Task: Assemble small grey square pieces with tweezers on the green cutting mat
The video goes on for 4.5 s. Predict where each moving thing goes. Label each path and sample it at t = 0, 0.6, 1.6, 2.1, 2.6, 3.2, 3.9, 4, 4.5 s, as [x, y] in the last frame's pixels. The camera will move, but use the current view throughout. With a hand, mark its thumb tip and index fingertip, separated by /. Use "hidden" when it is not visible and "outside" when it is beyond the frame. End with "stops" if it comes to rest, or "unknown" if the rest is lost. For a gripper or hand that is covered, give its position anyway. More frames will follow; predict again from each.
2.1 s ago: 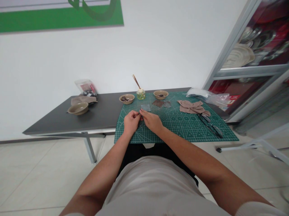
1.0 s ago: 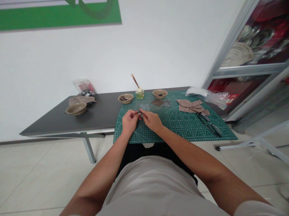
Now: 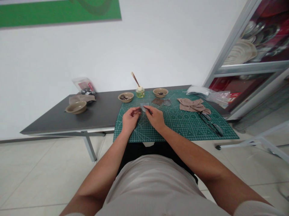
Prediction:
left hand: [140, 113]/[140, 109] [139, 113]/[139, 115] [140, 112]/[139, 111] [139, 111]/[140, 108] [140, 113]/[139, 108] [138, 113]/[142, 109] stops
right hand: [147, 110]/[143, 107] [143, 116]/[137, 110] [143, 114]/[140, 108] [145, 113]/[140, 109] [145, 113]/[140, 111] [144, 111]/[142, 110] [143, 112]/[141, 111] stops

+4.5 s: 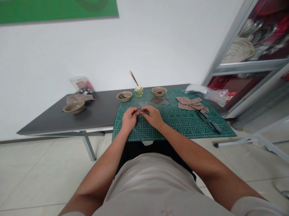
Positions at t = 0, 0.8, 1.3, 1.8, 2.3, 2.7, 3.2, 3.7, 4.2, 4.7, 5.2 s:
left hand: [137, 113]/[141, 110] [139, 111]/[140, 108] [139, 114]/[140, 110] [139, 114]/[140, 111] [139, 114]/[140, 111] [139, 114]/[140, 110] [135, 110]/[131, 108] [136, 113]/[136, 110] [137, 116]/[138, 112] stops
right hand: [141, 112]/[140, 111] [145, 108]/[144, 107] [141, 112]/[140, 110] [141, 112]/[141, 110] [141, 112]/[142, 110] [142, 111]/[143, 108] [140, 109]/[139, 103] [136, 111]/[136, 109] [140, 115]/[139, 116] stops

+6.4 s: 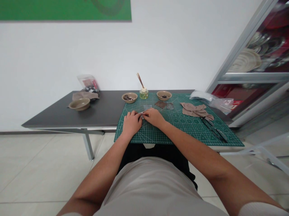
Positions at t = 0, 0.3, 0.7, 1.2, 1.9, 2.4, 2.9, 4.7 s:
left hand: [141, 117]/[142, 115] [141, 118]/[141, 115] [142, 118]/[141, 115] [138, 111]/[137, 110] [139, 112]/[139, 112] [138, 112]/[138, 112] [139, 111]/[138, 110] [138, 113]/[132, 109]
right hand: [143, 115]/[142, 117] [144, 114]/[143, 112] [143, 116]/[142, 111] [146, 113]/[145, 109] [146, 109]/[144, 107] [142, 113]/[138, 108] stops

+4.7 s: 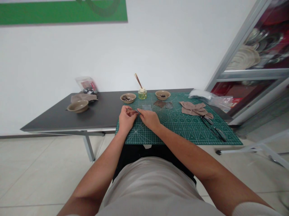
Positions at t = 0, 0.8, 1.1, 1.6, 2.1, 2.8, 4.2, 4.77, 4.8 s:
left hand: [137, 113]/[131, 109] [135, 113]/[135, 109] [136, 113]/[136, 109] [136, 114]/[137, 110] [137, 114]/[138, 111] [136, 114]/[138, 111] [137, 111]/[138, 109] [139, 114]/[138, 112] [139, 114]/[138, 112]

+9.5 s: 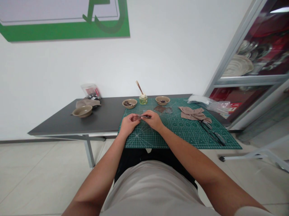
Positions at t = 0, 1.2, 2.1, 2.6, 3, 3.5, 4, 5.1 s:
left hand: [141, 120]/[140, 117] [140, 120]/[140, 116] [139, 119]/[139, 115] [141, 120]/[142, 116] [143, 123]/[144, 122] [144, 123]/[144, 121] [143, 122]/[144, 121] [145, 122]/[145, 119]
right hand: [141, 117]/[141, 117] [141, 117]/[141, 117] [143, 116]/[144, 111] [141, 117]/[141, 113] [145, 121]/[144, 120] [146, 121]/[146, 122] [148, 121]/[147, 123] [147, 122]/[145, 116]

